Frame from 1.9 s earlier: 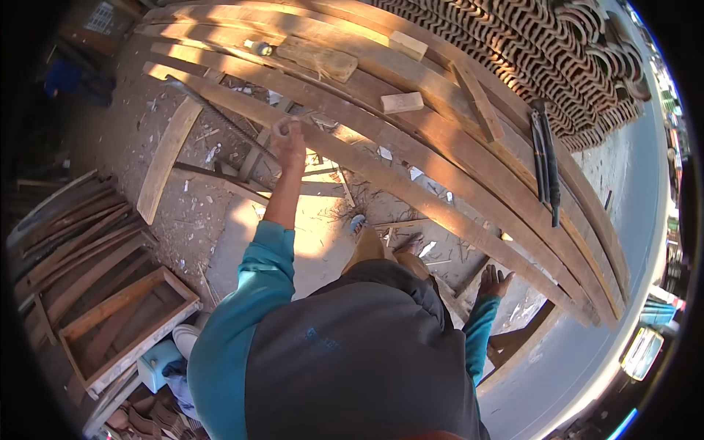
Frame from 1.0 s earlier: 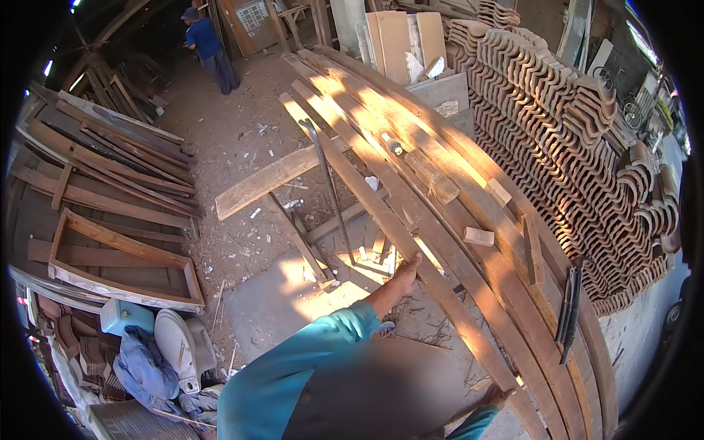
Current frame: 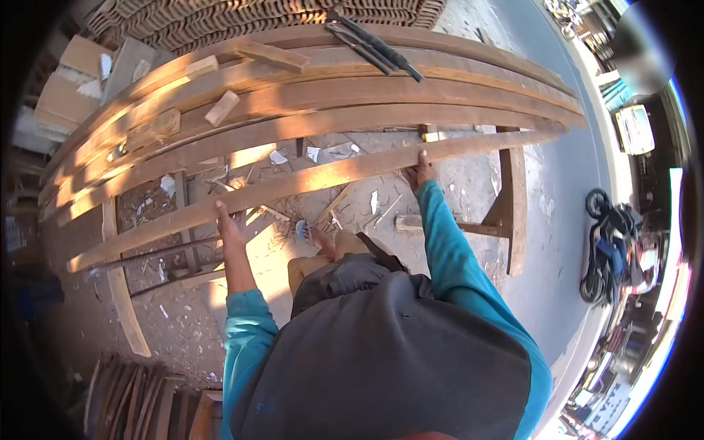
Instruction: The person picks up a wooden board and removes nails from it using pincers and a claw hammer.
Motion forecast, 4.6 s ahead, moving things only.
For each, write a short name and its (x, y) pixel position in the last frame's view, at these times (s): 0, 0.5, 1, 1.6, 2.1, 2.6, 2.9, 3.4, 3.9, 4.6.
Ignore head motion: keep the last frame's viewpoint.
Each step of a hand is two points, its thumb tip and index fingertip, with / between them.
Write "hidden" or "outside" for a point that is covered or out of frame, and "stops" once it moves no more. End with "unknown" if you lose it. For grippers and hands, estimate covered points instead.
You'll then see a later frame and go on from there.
long narrow wooden board: (321, 177) (336, 186) (332, 191) (333, 194) (321, 208) (370, 174) (384, 178) (385, 192) (323, 207) (253, 227)
long brown wooden plank: (313, 124) (313, 124) (313, 124) (313, 124) (331, 136) (340, 142) (345, 145) (342, 141) (281, 126) (281, 126)
left hand: (215, 203)/(227, 199) (220, 217)/(230, 214) (214, 220)/(219, 223) (219, 220)/(223, 231) (223, 218)/(229, 237) (352, 168)/(333, 155) (378, 173)/(357, 174) (387, 187)/(364, 193) (377, 179)/(360, 172) (201, 233)/(208, 240)
right hand: (423, 151)/(412, 154) (427, 159)/(416, 162) (421, 164)/(409, 167) (427, 161)/(415, 172) (453, 120)/(442, 127) (458, 115)/(446, 116) (458, 114)/(443, 117) (457, 104)/(443, 112) (389, 129)/(386, 140) (308, 202)/(311, 183)

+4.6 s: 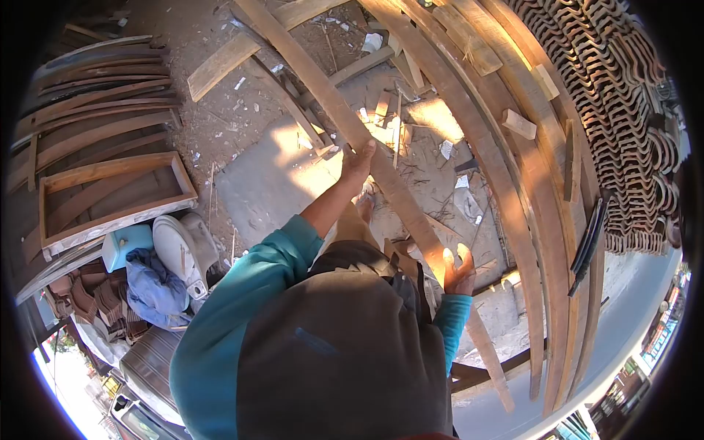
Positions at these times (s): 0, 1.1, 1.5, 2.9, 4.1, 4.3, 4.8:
long narrow wooden board: (403, 202) (400, 232) (382, 216) (418, 208) (398, 188) stops
left hand: (372, 142)/(360, 142) (367, 136)/(371, 134) (343, 135)/(374, 146) (398, 123)/(394, 128) (352, 89)/(365, 92) (354, 90)/(369, 95) (356, 90)/(357, 95)
right hand: (448, 254)/(464, 247) (434, 283)/(457, 281) (434, 287)/(454, 290) (452, 274)/(467, 265) (431, 248)/(447, 242) (429, 246)/(446, 242) (509, 254)/(524, 255)

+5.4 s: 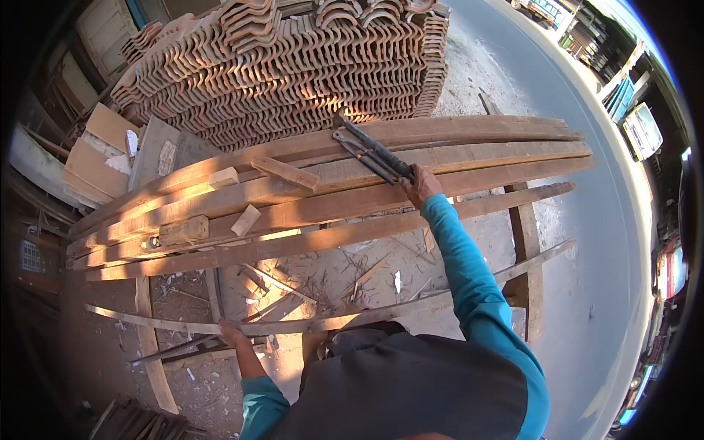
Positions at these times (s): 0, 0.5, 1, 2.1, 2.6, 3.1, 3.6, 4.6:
long narrow wooden board: (319, 323) (312, 326) (308, 320) (352, 289) (352, 289) (366, 282) (361, 287) (359, 304)
black metal pincers: (366, 156) (366, 156) (361, 151) (419, 329) (466, 346) (478, 354) (409, 360) (469, 327)
left hand: (219, 318)/(225, 324) (217, 317)/(223, 320) (216, 318)/(228, 318) (263, 345)/(270, 344) (397, 346)/(393, 334) (431, 322)/(433, 295) (427, 321)/(422, 300) (421, 312)/(408, 285)
right hand: (399, 180)/(411, 171) (382, 179)/(382, 160) (373, 171)/(376, 164) (414, 340)/(408, 343) (462, 361)/(457, 351) (476, 365)/(472, 355) (436, 379)/(415, 359) (477, 343)/(466, 332)

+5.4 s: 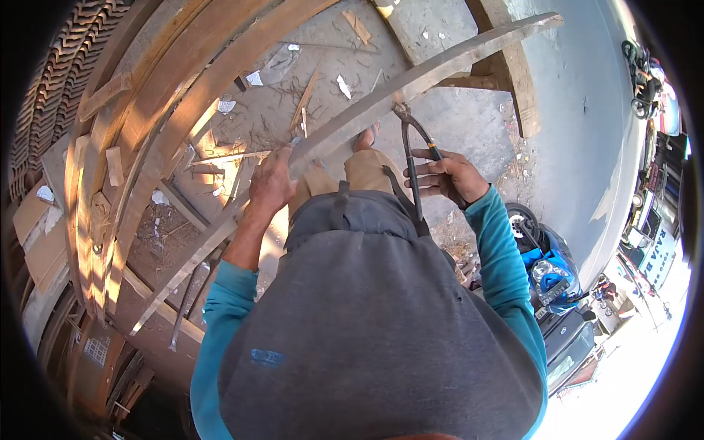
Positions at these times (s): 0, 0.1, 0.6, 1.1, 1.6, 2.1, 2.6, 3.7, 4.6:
long narrow wooden board: (313, 146) (317, 148) (323, 146) (326, 145) (330, 147) (331, 150) (329, 153) (323, 157) (321, 151)
black metal pincers: (418, 145) (421, 146) (427, 144) (428, 137) (430, 131) (429, 137) (427, 141) (392, 151) (401, 150)
right hand: (435, 166)/(412, 154) (437, 167)/(415, 154) (441, 166)/(424, 151) (441, 158)/(430, 148) (446, 150)/(439, 149) (446, 149)/(431, 146) (447, 151)/(425, 148) (381, 169)/(379, 182) (390, 170)/(388, 182)

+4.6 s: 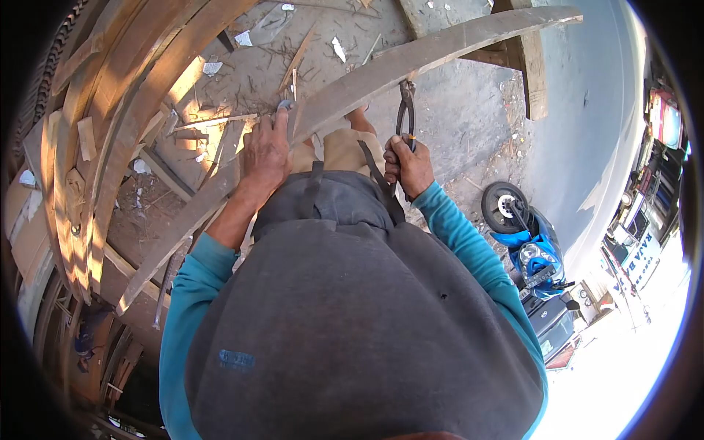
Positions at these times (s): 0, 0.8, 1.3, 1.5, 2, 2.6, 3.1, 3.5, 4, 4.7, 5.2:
long narrow wooden board: (311, 114) (312, 112) (315, 115) (318, 110) (301, 119) (307, 117) (303, 116) (306, 114) (303, 122) (295, 115) (279, 117)
black metal pincers: (406, 119) (405, 126) (424, 129) (411, 125) (386, 115) (419, 132) (385, 123) (388, 126) (421, 134) (363, 119) (349, 157)
left hand: (286, 151)/(282, 110) (288, 148)/(283, 113) (287, 147)/(282, 115) (287, 151)/(283, 115) (286, 148)/(283, 117) (290, 146)/(284, 121) (283, 145)/(284, 118) (288, 148)/(284, 120) (284, 141)/(284, 125) (286, 147)/(278, 116) (277, 140)/(278, 102)
right hand: (393, 139)/(390, 152) (404, 152)/(397, 135) (434, 132)/(414, 132) (405, 139)/(399, 151) (368, 127)/(361, 133) (422, 136)/(408, 132) (373, 127)/(362, 138) (376, 136)/(369, 134) (422, 135)/(406, 140) (352, 120)/(345, 130) (353, 176)/(349, 153)

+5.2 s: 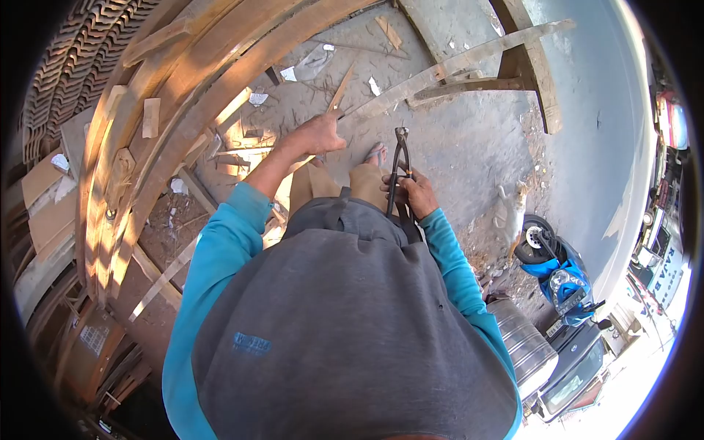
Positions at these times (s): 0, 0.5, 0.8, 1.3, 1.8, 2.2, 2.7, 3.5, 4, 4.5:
long narrow wooden board: (341, 125) (332, 132) (337, 138) (342, 141) (339, 141) (338, 138) stops
black metal pincers: (400, 165) (395, 167) (393, 178) (403, 176) (402, 170) (393, 161) (404, 180) (382, 176) (384, 170) (387, 179)
left hand: (340, 143)/(339, 115) (332, 156)/(334, 120) (331, 160)/(339, 124) (333, 160)/(341, 123) (333, 157)/(334, 122) (328, 158)/(331, 124) (330, 157)/(330, 124) (336, 161)/(333, 129) stops
right hand: (405, 180)/(400, 163) (401, 184)/(395, 166) (397, 194)/(392, 176) (410, 191)/(408, 176) (408, 186)/(405, 165) (392, 177)/(395, 166) (406, 197)/(404, 185) (388, 196)/(379, 183) (384, 183)/(373, 183) (390, 198)/(379, 186)

